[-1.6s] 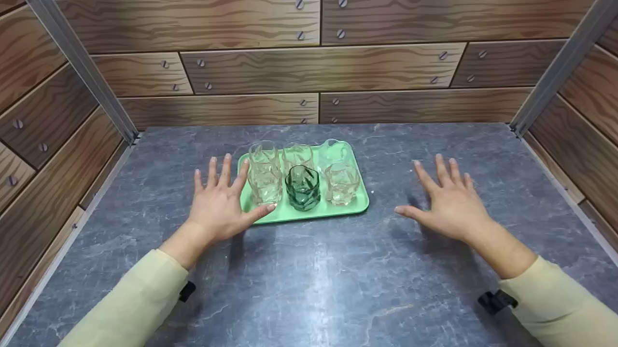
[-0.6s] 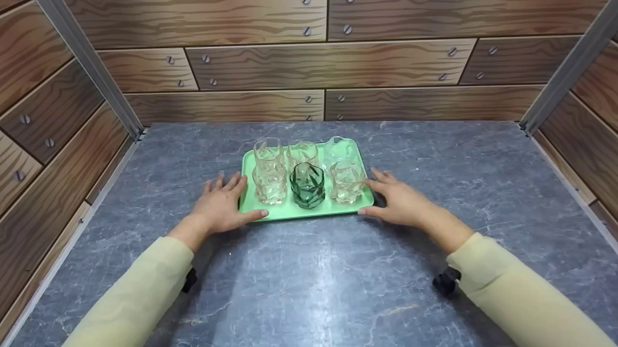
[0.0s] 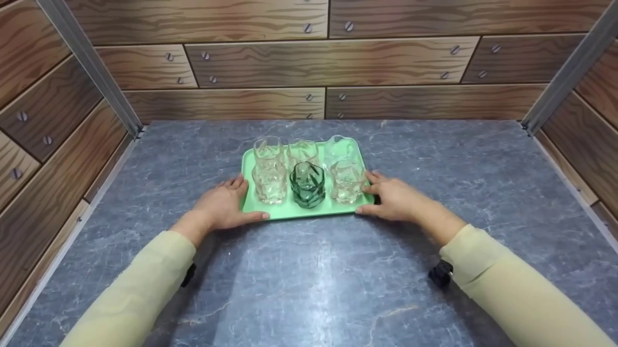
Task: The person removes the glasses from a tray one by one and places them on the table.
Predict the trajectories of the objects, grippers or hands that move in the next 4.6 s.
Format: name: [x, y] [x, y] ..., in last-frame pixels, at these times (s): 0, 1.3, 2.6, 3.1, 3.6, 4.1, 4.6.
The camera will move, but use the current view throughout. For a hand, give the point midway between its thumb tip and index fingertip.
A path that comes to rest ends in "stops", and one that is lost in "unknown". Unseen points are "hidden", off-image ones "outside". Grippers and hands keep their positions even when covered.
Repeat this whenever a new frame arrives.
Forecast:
green plastic tray: [308, 178] [319, 207] [326, 233] stops
clear faceted glass: [341, 150] [357, 178] [369, 203] stops
pink faceted glass: [347, 181] [362, 214] [376, 243] stops
dark smoky faceted glass: [308, 184] [319, 214] [328, 242] stops
pink faceted glass: [303, 153] [315, 179] [325, 201] stops
pale pink faceted glass: [270, 182] [279, 209] [285, 235] stops
pale pink faceted glass: [268, 151] [279, 176] [285, 197] stops
left hand: [268, 200] [276, 227] [276, 253] unknown
right hand: [367, 202] [387, 239] [401, 267] [404, 222] [382, 195] [374, 200] [372, 200]

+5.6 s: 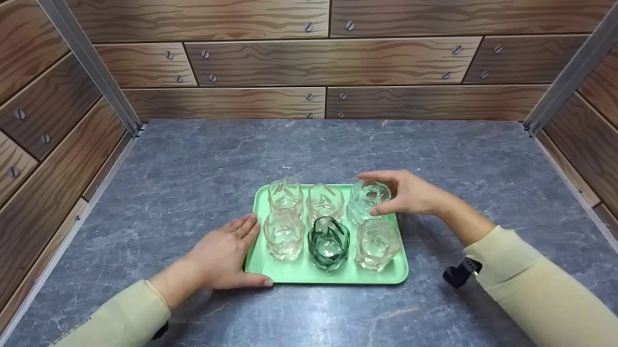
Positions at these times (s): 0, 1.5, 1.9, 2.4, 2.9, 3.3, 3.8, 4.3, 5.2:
clear faceted glass: [370, 200] [399, 158] stops
pink faceted glass: [377, 245] [377, 245] [377, 245] [377, 245] [377, 245] [377, 245] [377, 244] [377, 244] [407, 203]
right hand: [371, 198] [403, 150] [404, 149] [408, 143] [387, 205] [381, 237] [380, 244] [379, 243] [412, 203]

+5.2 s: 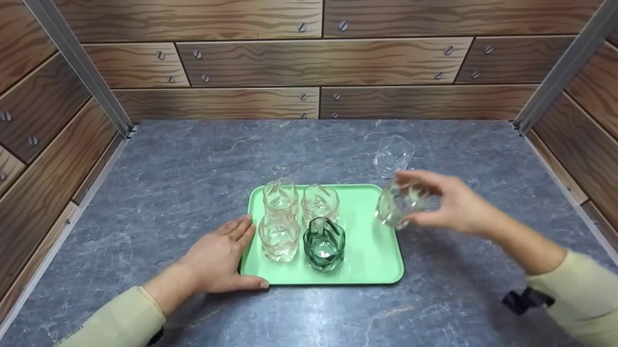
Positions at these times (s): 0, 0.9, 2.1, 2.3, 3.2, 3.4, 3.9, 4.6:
pink faceted glass: [402, 202] [447, 147] [432, 158] stops
right hand: [406, 203] [450, 144] [437, 152] [436, 153] [443, 148] [444, 144] [395, 174] [329, 232]

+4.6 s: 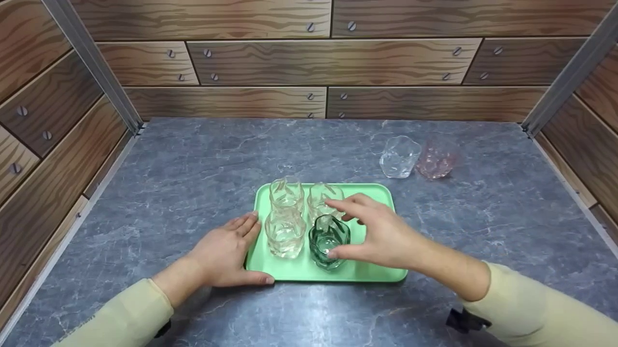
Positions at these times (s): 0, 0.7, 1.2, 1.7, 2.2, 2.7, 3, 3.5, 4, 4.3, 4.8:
dark smoky faceted glass: [329, 241] [329, 240] [329, 240] [332, 242] [354, 233] [396, 189] [413, 176] [416, 180] [413, 183] stops
right hand: [335, 230] [325, 238] [326, 238] [331, 237] [354, 227] [397, 185] [415, 172] [418, 175] [416, 180] stops

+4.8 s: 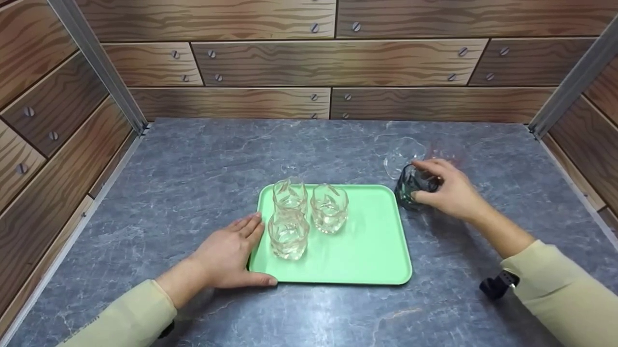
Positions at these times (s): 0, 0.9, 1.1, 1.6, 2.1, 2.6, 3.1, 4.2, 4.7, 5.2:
pink faceted glass: [329, 208] [329, 208] [329, 208] [329, 208] [329, 208] [329, 208] [332, 209] [435, 160] [479, 165] [472, 181]
right hand: [418, 183] [387, 177] [366, 185] [341, 199] [334, 205] [333, 205] [338, 203] [442, 154] [484, 159] [480, 173]

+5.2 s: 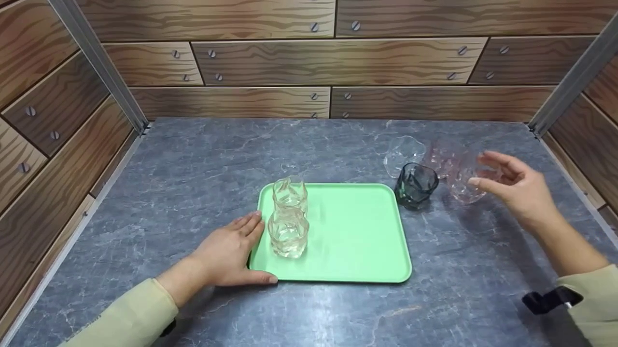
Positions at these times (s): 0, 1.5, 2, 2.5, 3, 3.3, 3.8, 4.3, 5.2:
pink faceted glass: [471, 179] [456, 191] stops
pale pink faceted glass: [289, 234] [289, 234] [289, 234] [289, 234] [289, 234] [289, 234] [289, 233] [289, 234] [302, 234]
right hand: [479, 172] [463, 184] [477, 175] [444, 168] [348, 204] [314, 223] [298, 226] [293, 226] [305, 230]

